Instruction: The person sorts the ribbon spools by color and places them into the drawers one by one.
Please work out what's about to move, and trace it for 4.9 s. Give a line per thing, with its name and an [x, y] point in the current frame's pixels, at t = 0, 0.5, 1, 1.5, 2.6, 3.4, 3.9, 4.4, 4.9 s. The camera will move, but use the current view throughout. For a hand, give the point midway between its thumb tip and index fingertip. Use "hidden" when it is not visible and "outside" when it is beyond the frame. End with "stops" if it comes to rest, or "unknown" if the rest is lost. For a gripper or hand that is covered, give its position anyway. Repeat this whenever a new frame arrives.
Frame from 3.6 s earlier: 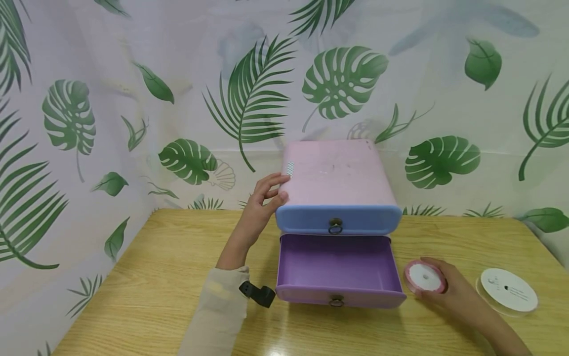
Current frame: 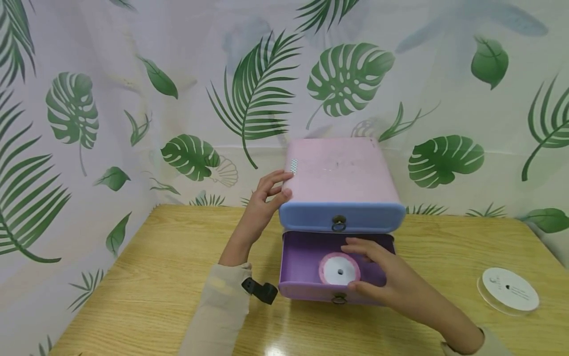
purple drawer with ring pull: [341, 293] [341, 293] [341, 293] [341, 293] [342, 287] [342, 265] [340, 254] [339, 245] [338, 245]
right hand: [349, 259] [370, 272] [367, 303] [356, 309] [341, 288] [341, 266] [339, 254] [338, 247] [338, 246]

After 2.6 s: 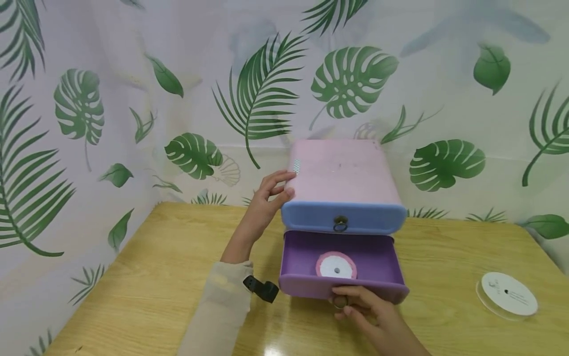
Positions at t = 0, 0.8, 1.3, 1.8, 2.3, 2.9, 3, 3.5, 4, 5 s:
purple drawer with ring pull: [342, 288] [343, 266] [341, 254] [339, 246] stops
right hand: [342, 288] [342, 266] [339, 254] [339, 248] [339, 246] [348, 261] [348, 263] [343, 268] [342, 267] [331, 261]

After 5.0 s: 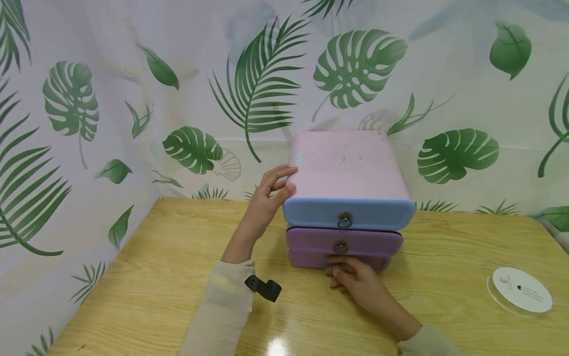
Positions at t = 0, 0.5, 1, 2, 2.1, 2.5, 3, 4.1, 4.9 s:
purple drawer with ring pull: [338, 261] [337, 261] [339, 264] [342, 286] [342, 290] [345, 306] [344, 312] stops
right hand: [335, 257] [337, 258] [338, 263] [340, 283] [340, 287] [341, 303] [343, 310] [424, 321] [505, 270]

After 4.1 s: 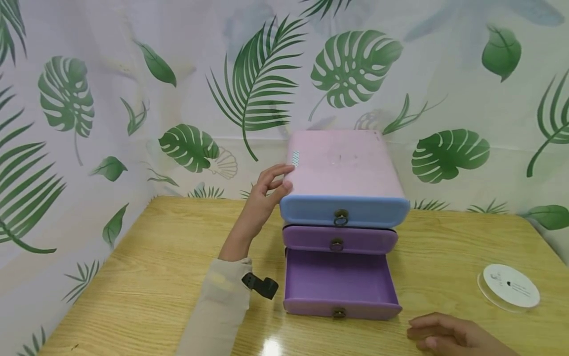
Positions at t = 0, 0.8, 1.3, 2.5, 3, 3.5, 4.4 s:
white ribbon spool: [510, 287] [510, 287] [510, 287] [500, 281] [479, 280] [454, 280] [387, 272]
right hand: [417, 316] [495, 267] [507, 266] [483, 259] [462, 266] [443, 269] [383, 264]

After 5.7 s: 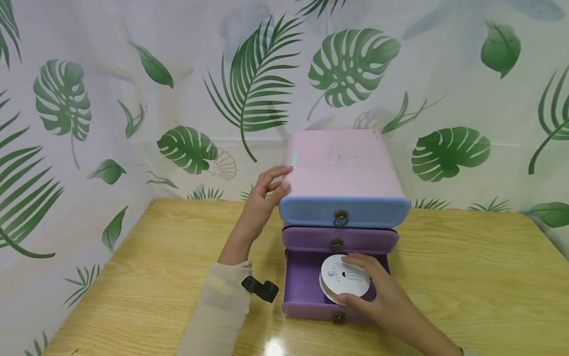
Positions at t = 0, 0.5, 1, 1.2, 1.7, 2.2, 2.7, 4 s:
white ribbon spool: [344, 277] [343, 281] [343, 282] [337, 287] stops
right hand: [343, 270] [340, 274] [341, 274] [342, 273] [356, 282] [369, 318] [353, 325] [336, 312]

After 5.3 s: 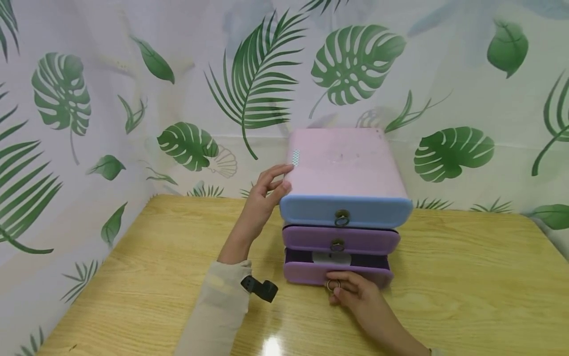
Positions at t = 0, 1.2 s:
purple drawer with ring pull: [337, 275] [336, 261]
right hand: [335, 273] [334, 259]

